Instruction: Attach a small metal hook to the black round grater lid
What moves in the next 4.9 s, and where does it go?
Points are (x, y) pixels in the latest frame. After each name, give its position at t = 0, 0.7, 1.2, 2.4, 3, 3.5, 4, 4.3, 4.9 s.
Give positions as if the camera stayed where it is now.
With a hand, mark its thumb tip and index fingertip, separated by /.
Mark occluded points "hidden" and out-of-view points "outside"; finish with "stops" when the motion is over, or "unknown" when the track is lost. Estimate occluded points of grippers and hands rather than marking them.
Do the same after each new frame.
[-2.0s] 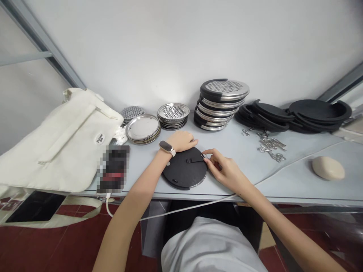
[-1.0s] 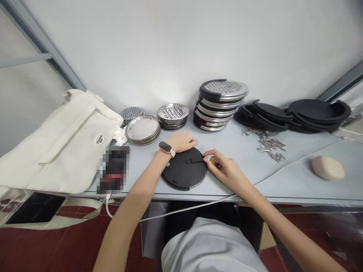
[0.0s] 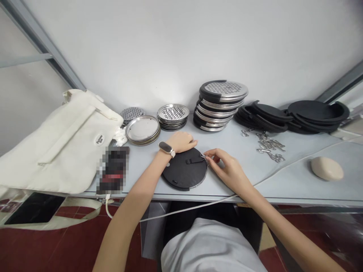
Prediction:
right hand: (209, 159)/(205, 157) (207, 161)/(200, 157) (207, 162)/(201, 158) (207, 161)/(201, 157) (208, 161)/(201, 156) (207, 161)/(202, 157) (207, 160)/(199, 155) stops

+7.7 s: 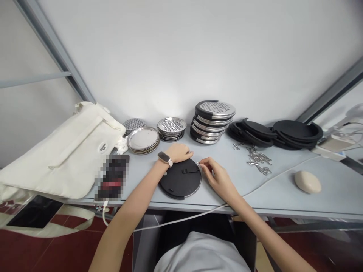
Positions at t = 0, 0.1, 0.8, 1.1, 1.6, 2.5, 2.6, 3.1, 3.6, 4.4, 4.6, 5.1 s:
right hand: (203, 166)/(200, 166) (203, 166)/(199, 162) (201, 171)/(192, 164) (201, 172)/(191, 164) (202, 171)/(192, 165) (202, 170)/(195, 165) stops

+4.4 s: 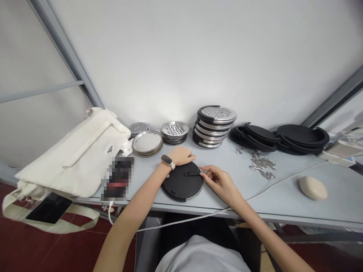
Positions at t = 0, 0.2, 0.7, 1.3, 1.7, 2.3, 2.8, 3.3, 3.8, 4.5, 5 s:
right hand: (203, 173)/(200, 171) (203, 173)/(200, 172) (203, 173)/(199, 170) (205, 173)/(199, 164) (205, 173)/(199, 166) (204, 173)/(197, 166) (203, 172)/(199, 169) (203, 174)/(197, 169) (202, 174)/(198, 171) (203, 173)/(198, 170) (203, 173)/(199, 166)

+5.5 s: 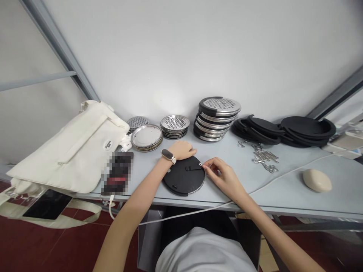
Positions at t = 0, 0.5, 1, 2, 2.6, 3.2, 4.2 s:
right hand: (206, 166)/(204, 168) (206, 167)/(202, 162) (205, 169)/(198, 162) (206, 168)/(200, 164) (206, 168)/(200, 164) (205, 168)/(200, 165) (206, 167)/(198, 162)

